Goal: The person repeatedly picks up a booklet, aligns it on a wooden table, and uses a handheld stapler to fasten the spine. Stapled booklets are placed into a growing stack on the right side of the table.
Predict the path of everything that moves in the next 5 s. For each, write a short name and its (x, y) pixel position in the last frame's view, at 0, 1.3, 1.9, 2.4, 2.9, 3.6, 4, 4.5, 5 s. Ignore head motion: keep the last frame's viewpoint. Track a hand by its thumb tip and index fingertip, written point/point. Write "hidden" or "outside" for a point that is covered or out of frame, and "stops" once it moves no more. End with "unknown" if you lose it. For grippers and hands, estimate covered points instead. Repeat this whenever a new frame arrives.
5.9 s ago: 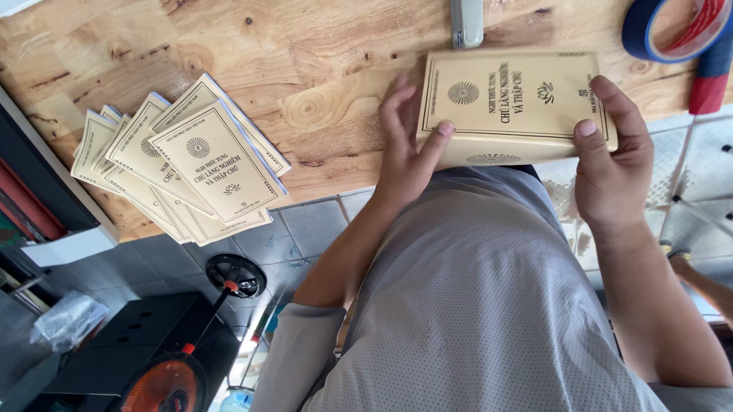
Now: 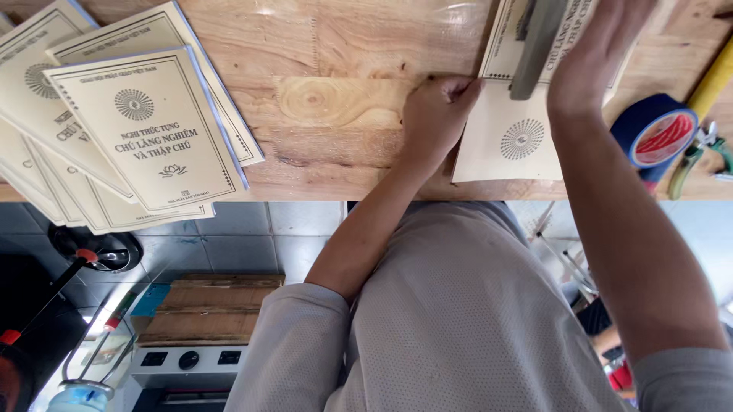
cream booklet: (538, 86) outside outside outside outside outside outside hidden hidden
left hand: (483, 83)/(475, 94) outside outside outside outside (643, 153)/(638, 113) (550, 178)/(540, 149) (468, 182)/(463, 156) (352, 187)/(349, 156)

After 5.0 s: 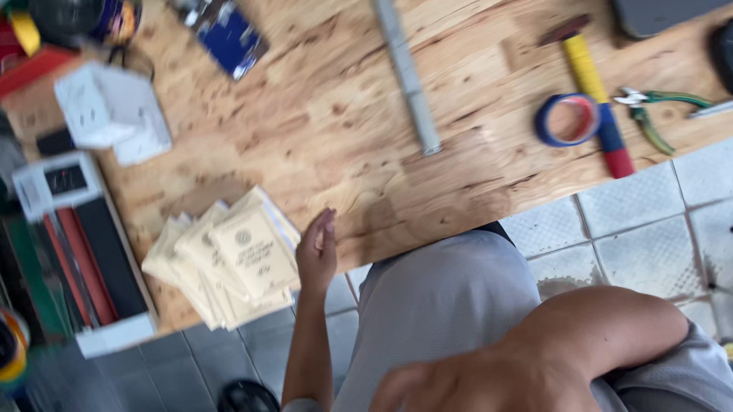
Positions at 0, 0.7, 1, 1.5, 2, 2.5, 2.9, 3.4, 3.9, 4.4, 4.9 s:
cream booklet: (255, 251) (277, 241) (303, 224) (337, 221) (368, 226) (363, 194) (363, 190) (356, 191) (354, 188) (382, 199) (365, 205)
left hand: (328, 224)/(325, 210) (261, 245)/(256, 251) (291, 242)/(288, 234) (320, 241)/(297, 234) (345, 240)/(339, 237) (341, 228)/(335, 214) (328, 231)/(322, 216) (340, 250)/(339, 241) (321, 228)/(323, 217) (331, 230)/(345, 212) (344, 247)/(339, 240)
right hand: outside (302, 238)/(310, 224) (319, 233)/(317, 213) (379, 217)/(376, 211) (388, 224)/(386, 191) (407, 213)/(410, 192) (408, 180)/(405, 166) (404, 210)/(412, 159) (391, 219)/(401, 176) (366, 248)/(389, 217) (429, 218)/(447, 179)

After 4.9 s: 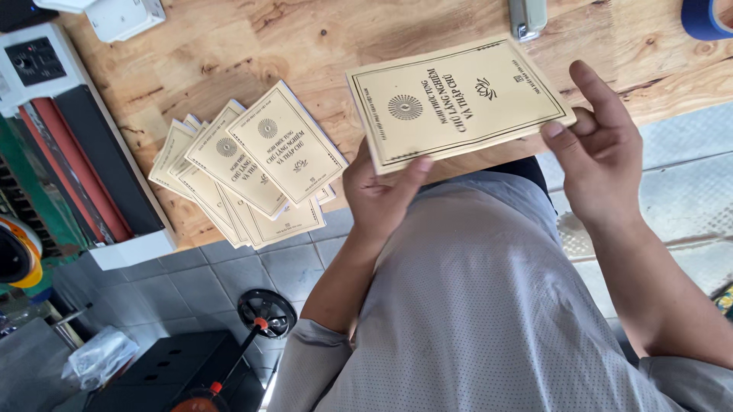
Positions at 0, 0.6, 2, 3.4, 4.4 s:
cream booklet: (458, 101) (436, 126) (512, 77) (489, 30) (487, 37)
left hand: (424, 161)/(416, 151) (497, 181)/(475, 174) (465, 104)/(467, 105) (452, 52)/(452, 62) (445, 50)/(447, 66)
right hand: (547, 124)/(583, 66) (520, 129)/(511, 87) (574, 89)/(576, 74) (540, 16)/outside (535, 17)/outside

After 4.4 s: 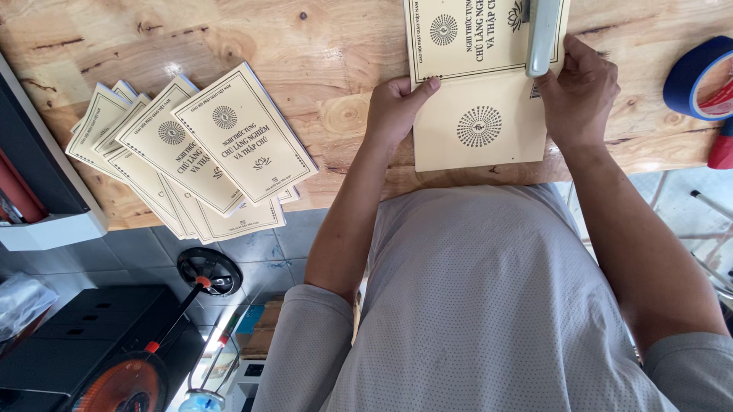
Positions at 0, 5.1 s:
cream booklet: (483, 74) (538, 84)
left hand: (438, 79)/(437, 93) (510, 64)/(507, 65)

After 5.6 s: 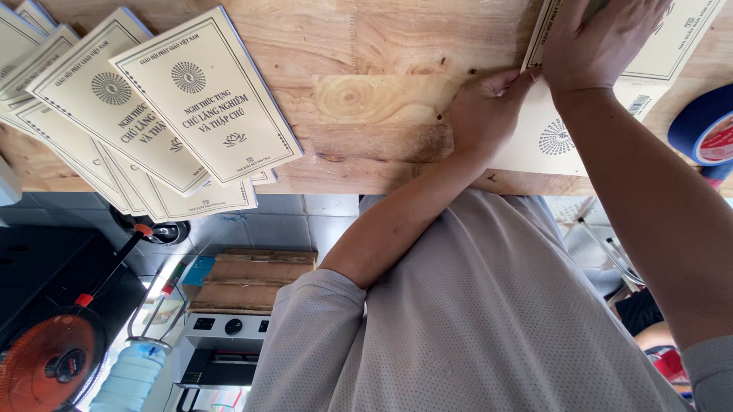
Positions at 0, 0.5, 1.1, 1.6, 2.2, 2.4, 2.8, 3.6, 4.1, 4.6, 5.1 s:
cream booklet: (561, 103) (584, 94) outside outside outside hidden hidden hidden hidden hidden hidden
cream booklet: (207, 97) (207, 97) (207, 97) (207, 97) (207, 97) (207, 97) (232, 81) (345, 119) (398, 143) (302, 113) (330, 117)
left hand: (536, 72)/(527, 71) (523, 87)/(514, 93) (580, 176)/(578, 167) (468, 140)/(475, 131) (248, 102)/(235, 88) (213, 128)/(196, 119) (176, 131)/(139, 121) (287, 184)/(298, 118) (323, 179)/(344, 121) (241, 164)/(249, 135) (275, 132)/(291, 112)

